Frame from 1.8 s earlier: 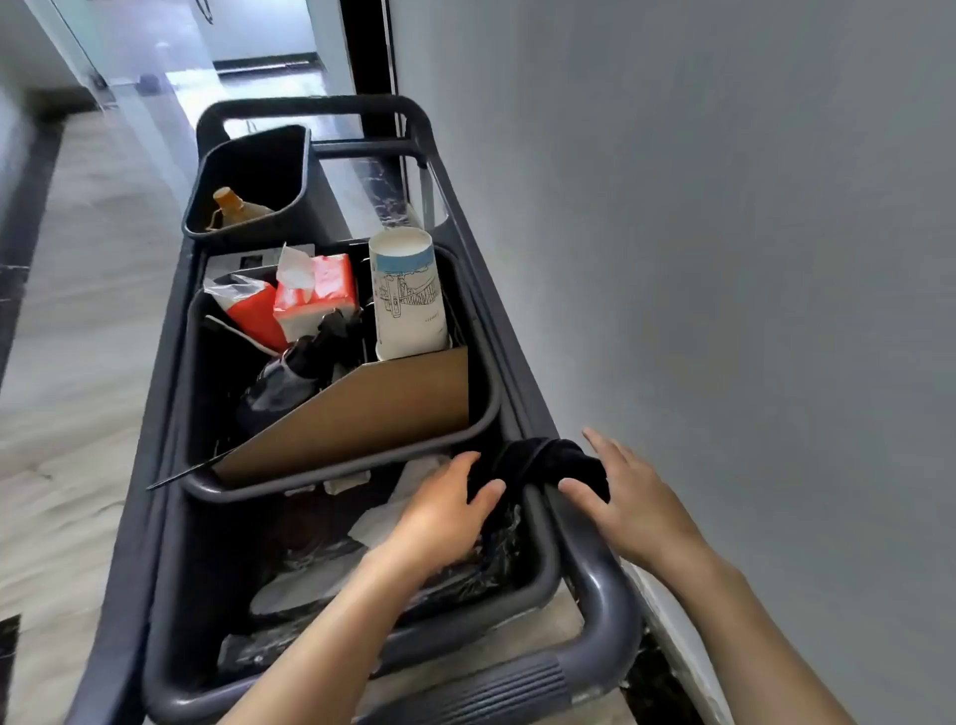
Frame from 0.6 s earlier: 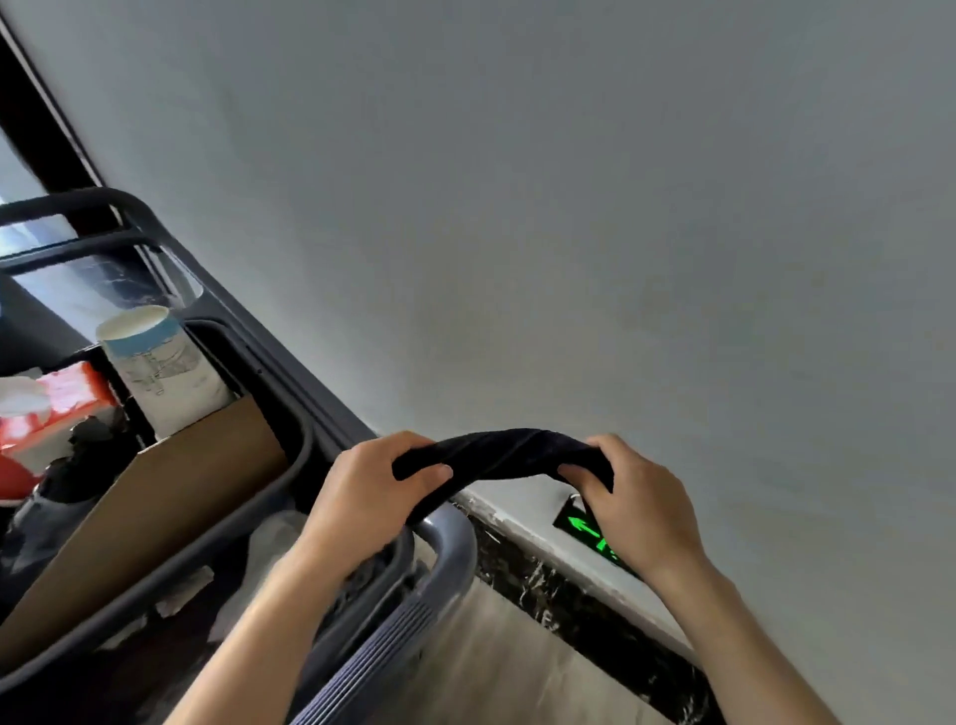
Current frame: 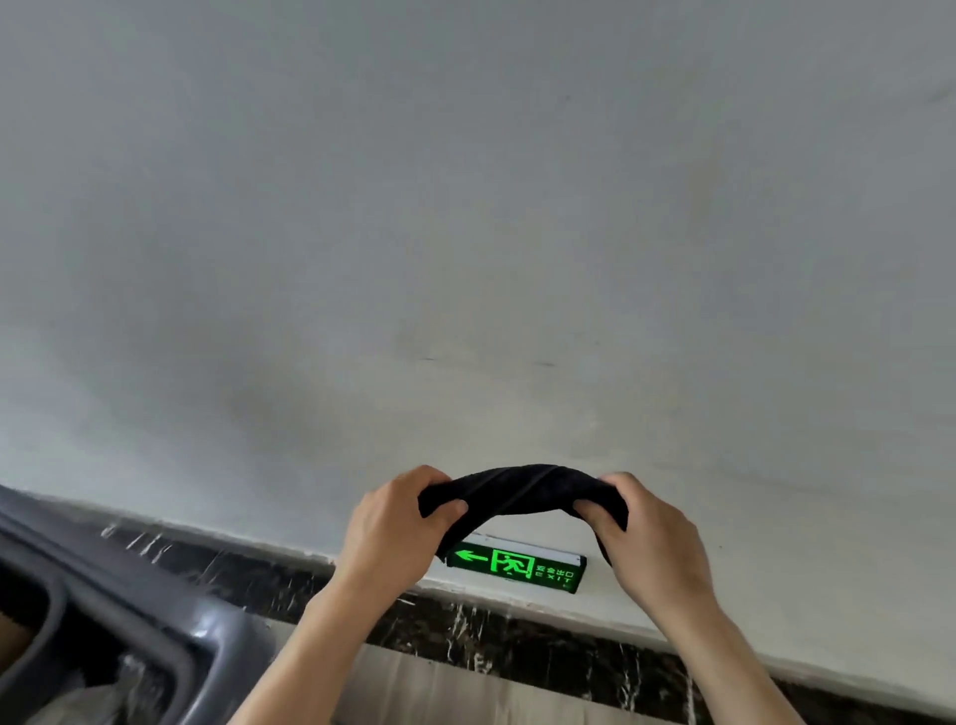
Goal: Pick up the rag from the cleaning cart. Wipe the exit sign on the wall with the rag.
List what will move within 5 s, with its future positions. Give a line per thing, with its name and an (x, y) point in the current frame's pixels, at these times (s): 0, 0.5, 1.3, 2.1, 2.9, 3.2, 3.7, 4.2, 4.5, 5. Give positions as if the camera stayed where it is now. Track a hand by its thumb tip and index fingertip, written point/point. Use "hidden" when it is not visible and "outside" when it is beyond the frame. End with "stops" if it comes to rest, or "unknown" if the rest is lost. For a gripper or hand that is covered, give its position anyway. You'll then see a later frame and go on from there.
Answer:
black rag: (523, 487) (561, 509) (509, 585) (507, 578) (456, 541) (447, 542) (466, 542) (541, 553) (547, 560) (554, 632)
left hand: (457, 493)/(455, 486) (505, 510)/(501, 502) (491, 583)/(496, 572) (483, 506)/(486, 489) (484, 468)/(488, 447) stops
right hand: (578, 492)/(589, 492) (608, 518)/(616, 514) (523, 582)/(530, 575) (505, 585)/(515, 566) (476, 560)/(467, 528) (464, 560)/(454, 523) (490, 565)/(480, 536) (558, 571)/(554, 545) (564, 583)/(561, 547) (565, 669)/(554, 623)

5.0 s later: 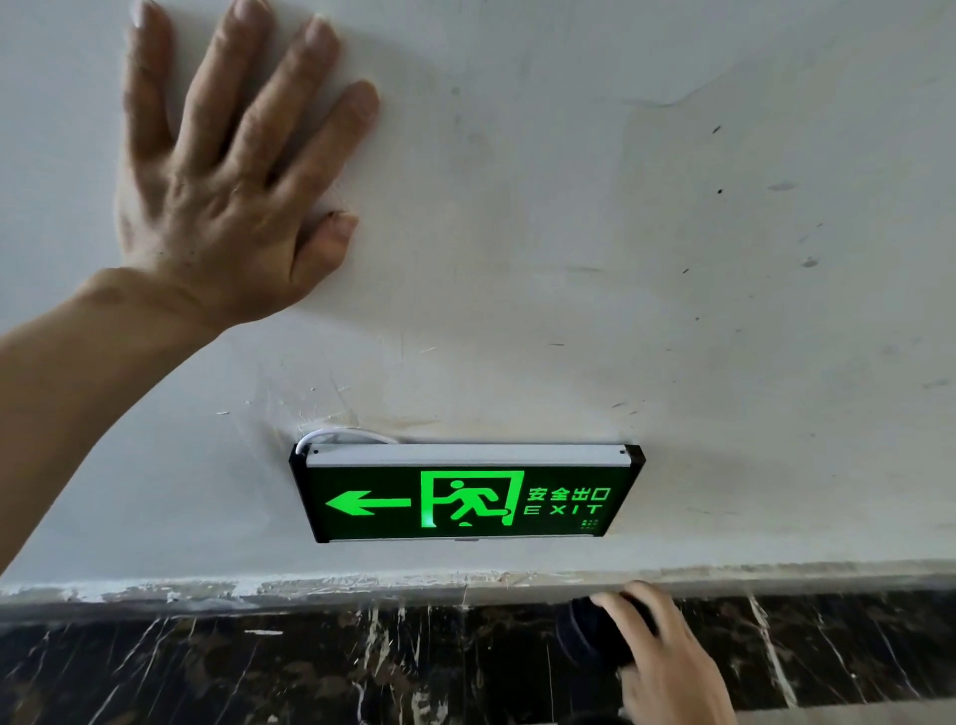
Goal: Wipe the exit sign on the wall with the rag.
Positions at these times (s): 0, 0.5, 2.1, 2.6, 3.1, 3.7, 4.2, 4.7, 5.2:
black rag: (593, 632) (587, 447) (623, 522) (576, 551) (538, 575) (380, 591) (279, 651) (434, 557) (520, 562)
right hand: (636, 717)/(591, 614) (627, 473)/(619, 420) (637, 541)/(628, 480) unknown

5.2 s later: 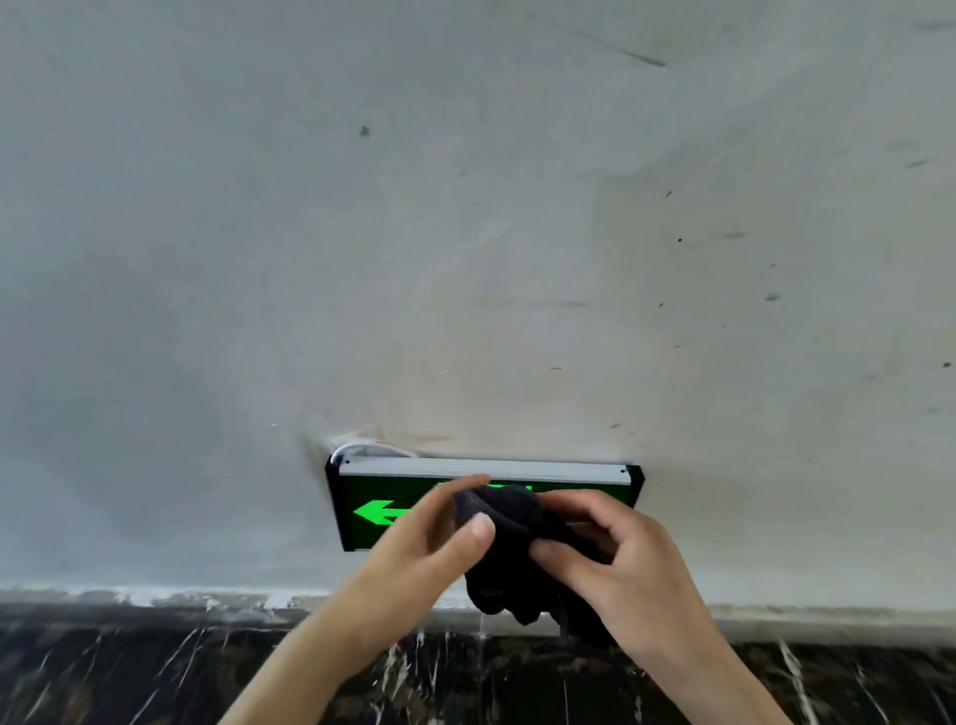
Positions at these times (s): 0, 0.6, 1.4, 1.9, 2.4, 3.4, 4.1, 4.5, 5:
black rag: (515, 550) (380, 535) (309, 468) (316, 525) (322, 503) (405, 495) (433, 577) (356, 538) (485, 536)
left hand: (491, 518)/(494, 482) (343, 482)/(374, 460) (327, 482)/(296, 460) (334, 545)/(320, 522) (353, 521)/(303, 501) (433, 501)/(390, 490) (416, 613)/(415, 563) (378, 537)/(335, 525) (503, 533)/(468, 520)
right hand: (528, 551)/(522, 506) (533, 289)/(546, 227) (487, 232)/(515, 135) (485, 229)/(516, 144) (489, 229)/(516, 138) (498, 233)/(519, 157) stops

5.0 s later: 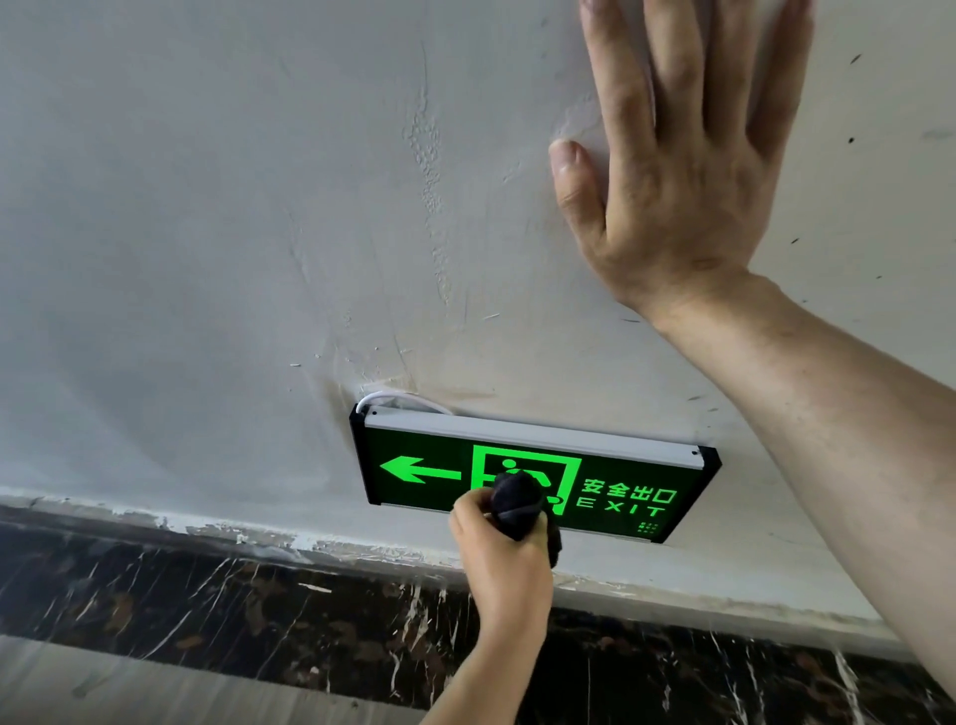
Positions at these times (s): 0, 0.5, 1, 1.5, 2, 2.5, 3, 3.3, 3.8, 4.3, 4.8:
black rag: (521, 508) (601, 533) (556, 458) (619, 488) (646, 477) (593, 543) (559, 513) (576, 574) (643, 576) (616, 524) (584, 441)
left hand: (542, 507)/(504, 489) (595, 531)/(572, 480) (534, 432)/(535, 402) (631, 431)/(615, 410) (563, 228)/(581, 114) (559, 232)/(568, 113) (556, 234)/(577, 107) (562, 235)/(580, 109) (561, 238)/(584, 115) (540, 444)/(574, 422) (480, 437)/(499, 449)
right hand: (579, 119)/outside (585, 136)/outside (629, 447)/(633, 360) (626, 480)/(653, 438) (676, 496)/(672, 464) (629, 565)/(597, 530) (596, 523)/(564, 498) (606, 630)/(581, 580) (650, 572)/(660, 538) (661, 509)/(629, 483) (685, 448)/(655, 440)

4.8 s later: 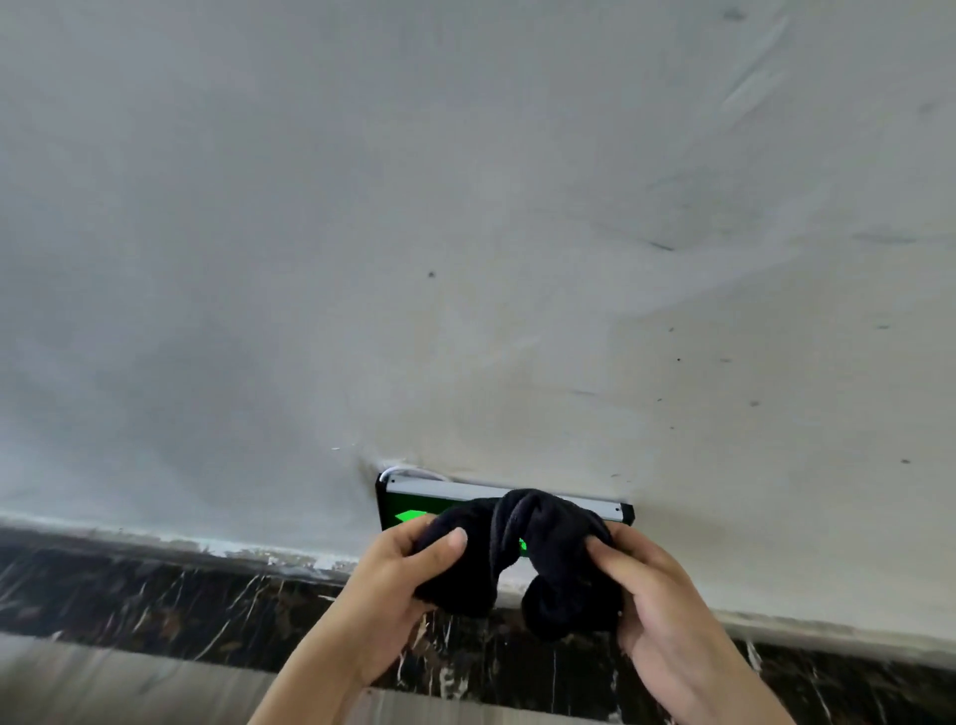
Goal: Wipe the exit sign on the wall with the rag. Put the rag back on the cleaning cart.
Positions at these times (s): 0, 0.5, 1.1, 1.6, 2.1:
black rag: (526, 538) (704, 220) hidden hidden hidden
left hand: (470, 542)/(480, 537) (430, 217)/(460, 278) unknown
right hand: (579, 543)/(564, 538) outside/(883, 221) unknown

